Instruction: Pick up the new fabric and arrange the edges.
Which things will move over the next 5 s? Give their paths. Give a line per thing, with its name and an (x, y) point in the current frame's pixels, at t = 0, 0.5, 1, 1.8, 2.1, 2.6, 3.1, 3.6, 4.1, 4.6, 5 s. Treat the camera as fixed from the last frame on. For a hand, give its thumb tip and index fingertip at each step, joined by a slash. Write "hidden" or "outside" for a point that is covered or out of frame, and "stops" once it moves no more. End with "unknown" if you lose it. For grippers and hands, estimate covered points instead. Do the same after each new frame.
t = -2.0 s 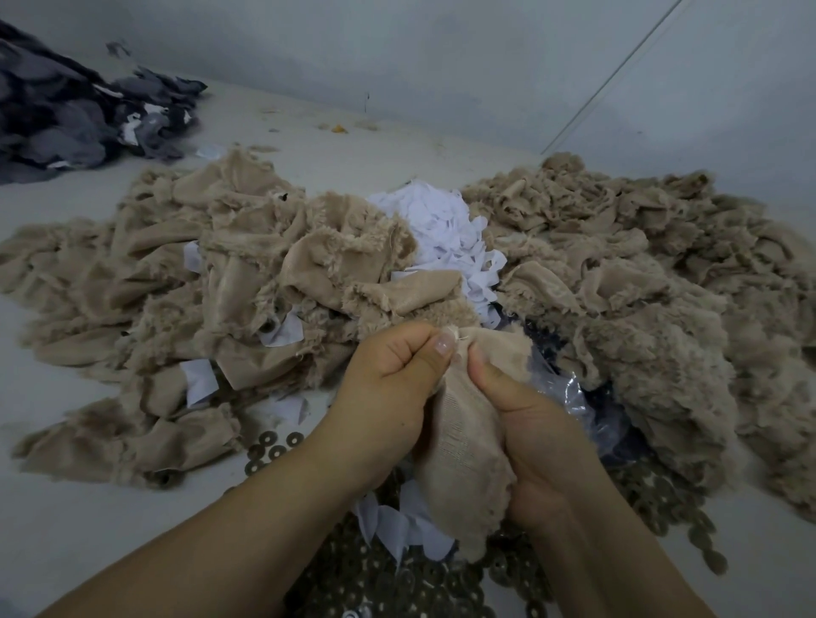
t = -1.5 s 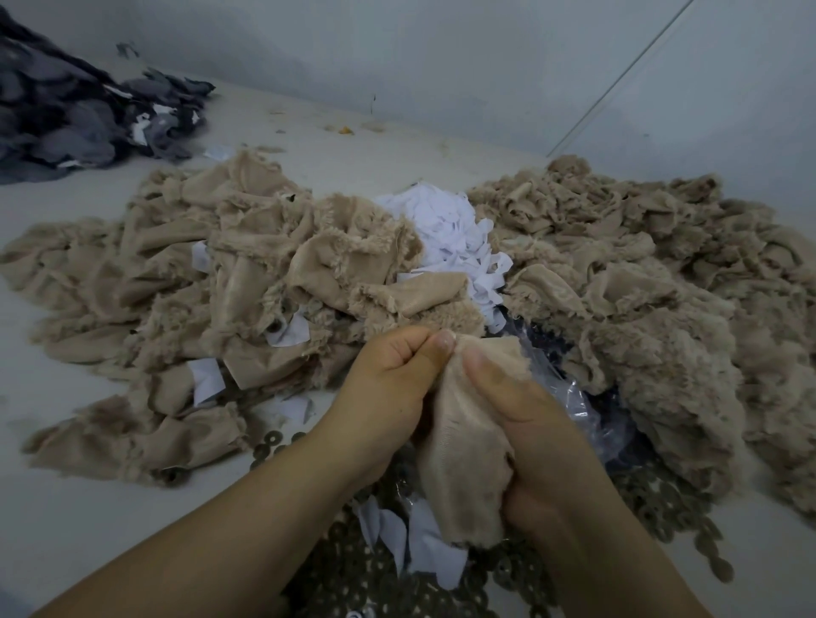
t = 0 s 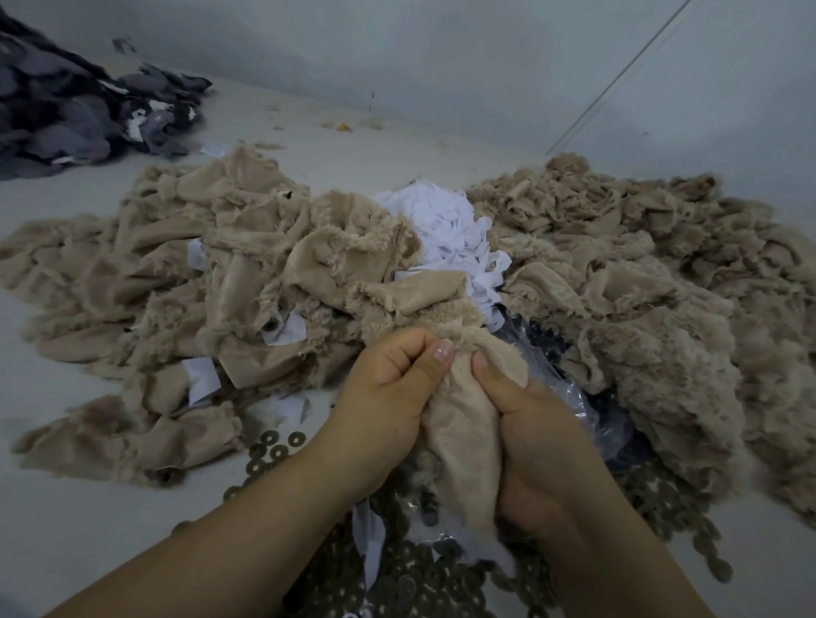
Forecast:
tan plush fabric piece: (462, 433) (465, 432) (462, 430) (454, 424) (452, 418) (460, 420) (456, 421) (444, 428) (450, 424) (452, 432) (456, 441)
left hand: (448, 339)/(441, 387) (445, 342)/(432, 390) (440, 337)/(428, 383) (426, 337)/(413, 381) (425, 336)/(422, 374) (439, 345)/(430, 385) (441, 341)/(428, 384) (448, 351)/(439, 387) (430, 339)/(424, 389) (437, 346)/(421, 397) (443, 349)/(431, 391)
right hand: (468, 354)/(433, 356) (461, 353)/(423, 359) (458, 353)/(399, 366) (449, 366)/(412, 359) (454, 370)/(426, 352) (472, 348)/(433, 365) (456, 364)/(414, 361) (443, 394)/(438, 371) (481, 354)/(445, 343) (463, 360)/(427, 356) (456, 368)/(409, 374)

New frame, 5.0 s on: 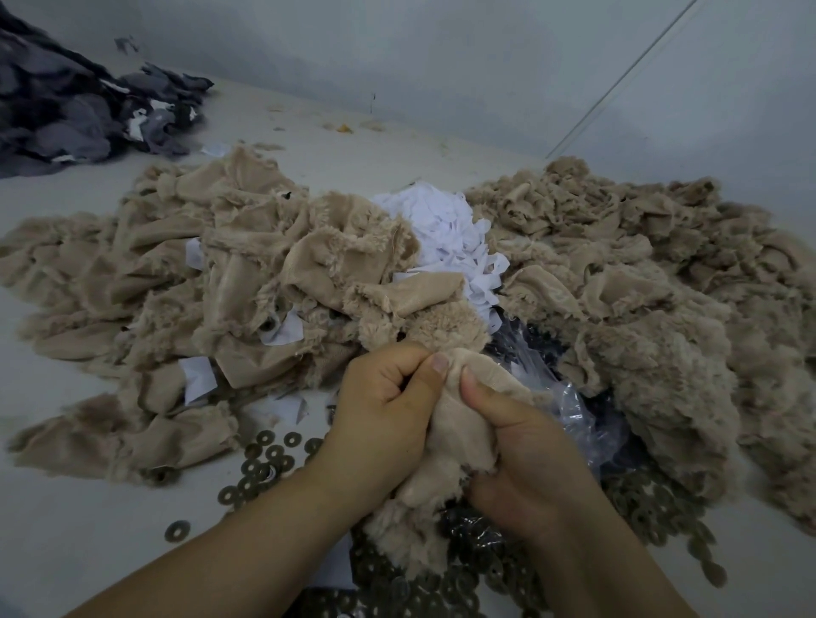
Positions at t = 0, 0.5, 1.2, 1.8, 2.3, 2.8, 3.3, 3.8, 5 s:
tan plush fabric piece: (451, 443) (449, 440) (450, 441) (448, 449) (456, 452) (472, 443) (478, 445) (473, 443) (470, 442)
left hand: (439, 351)/(426, 393) (440, 345)/(426, 391) (447, 348)/(429, 389) (436, 353)/(428, 397) (464, 382)/(447, 403) (468, 384)/(456, 399) (479, 390)/(465, 400) (468, 385)/(454, 397) (472, 381)/(458, 394)
right hand: (451, 370)/(405, 375) (456, 368)/(414, 368) (462, 364)/(423, 357) (451, 367)/(416, 372) (456, 363)/(418, 375) (582, 321)/(575, 371) (574, 400)/(572, 405) (624, 338)/(622, 354) (493, 340)/(511, 403)

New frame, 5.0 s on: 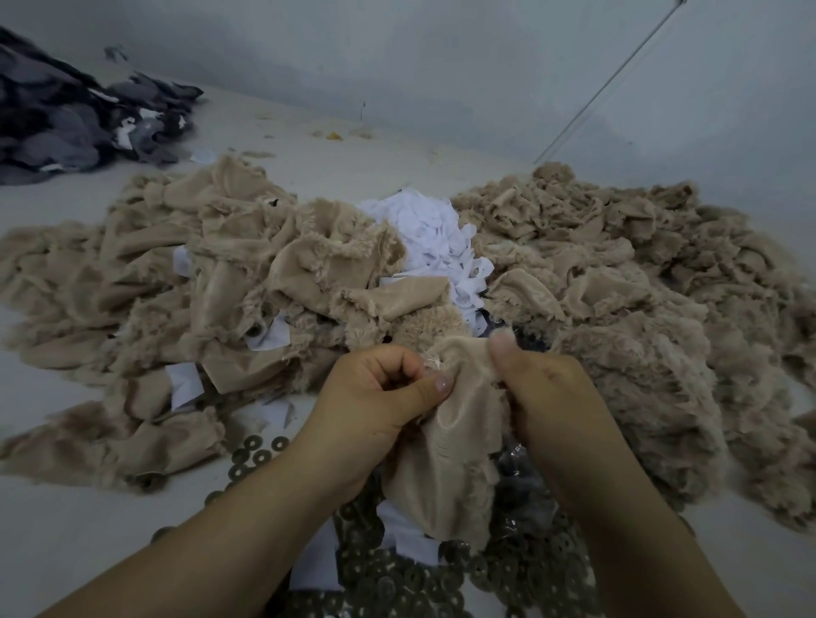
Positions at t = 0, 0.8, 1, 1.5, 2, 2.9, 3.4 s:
tan plush fabric piece: (451, 441) (445, 453) (441, 454) (445, 451) stops
left hand: (453, 381)/(440, 395) (448, 374)/(442, 393) (450, 376)/(444, 395) (446, 365)/(446, 394) (458, 374)/(443, 392) (451, 373)/(452, 368) (446, 384)/(441, 365)
right hand: (471, 341)/(493, 403) (454, 389)/(447, 364) (453, 378)/(447, 347) (456, 373)/(450, 367) (455, 369)/(450, 359) (452, 382)/(453, 354) (456, 378)/(453, 358)

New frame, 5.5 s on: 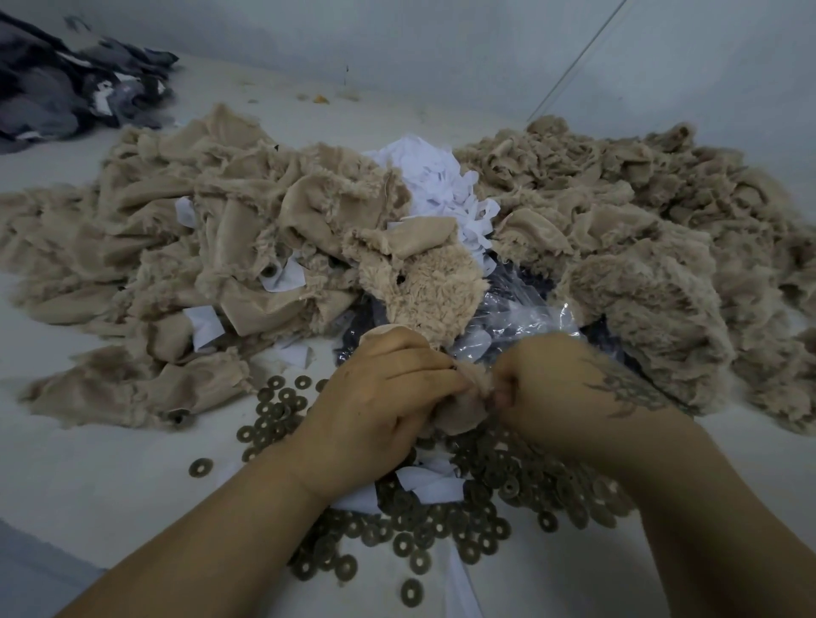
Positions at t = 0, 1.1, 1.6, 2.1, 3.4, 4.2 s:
tan plush fabric piece: (456, 401) (417, 383) (412, 390) (417, 368) (423, 366) (424, 375)
black plastic safety eye: hidden hidden hidden (405, 321) (406, 370) (416, 373)
olive round washer: hidden hidden hidden (405, 329) (407, 369) (417, 371)
left hand: (439, 367)/(465, 368) (411, 345)/(418, 320) (400, 354)/(410, 328) (389, 336)/(385, 310) (392, 328)/(403, 351) (395, 328)/(406, 353)
right hand: (501, 397)/(509, 404) (424, 349)/(416, 339) (417, 356)/(418, 350) (456, 290)/(459, 338) (423, 327)/(390, 329) (415, 335)/(388, 339)

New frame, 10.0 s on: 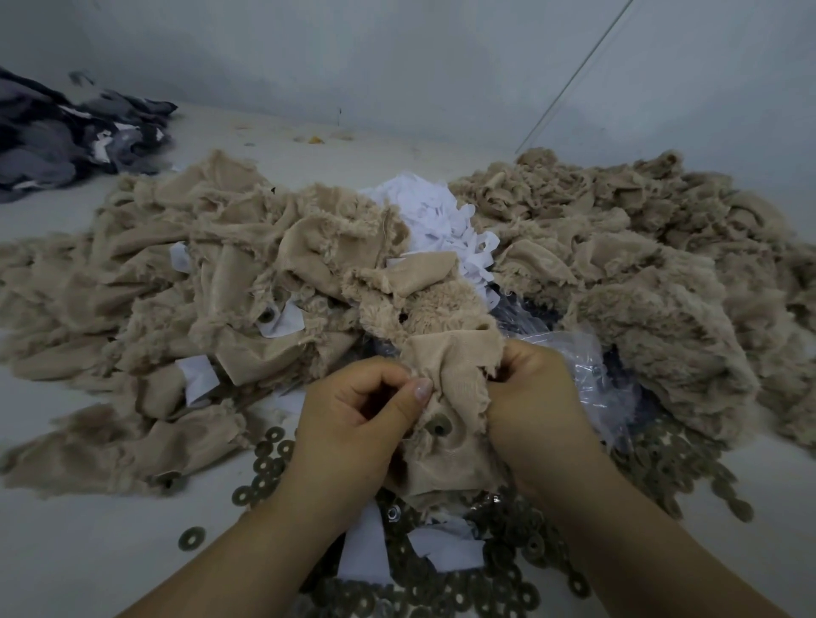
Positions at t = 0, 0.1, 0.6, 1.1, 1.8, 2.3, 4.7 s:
tan plush fabric piece: (451, 415) (452, 419) (445, 419) (445, 423) (440, 425) (447, 425) (419, 416)
black plastic safety eye: (439, 428) (444, 433) (431, 429) (427, 424) (419, 429) hidden hidden
olive round washer: (439, 426) (444, 430) (431, 426) (428, 421) (422, 427) (422, 440) hidden
black plastic safety eye: hidden hidden hidden hidden hidden (426, 391) (401, 370)
left hand: (427, 382)/(431, 402) (431, 382)/(432, 403) (426, 375)/(420, 402) (405, 371)/(420, 393) (401, 375)/(410, 400) (400, 389)/(404, 396) (381, 383)/(405, 370)
right hand: (430, 376)/(432, 364) (432, 377)/(433, 368) (411, 350)/(439, 386) (429, 365)/(427, 363) (428, 371)/(424, 363) (431, 378)/(431, 367) (461, 478)/(467, 470)

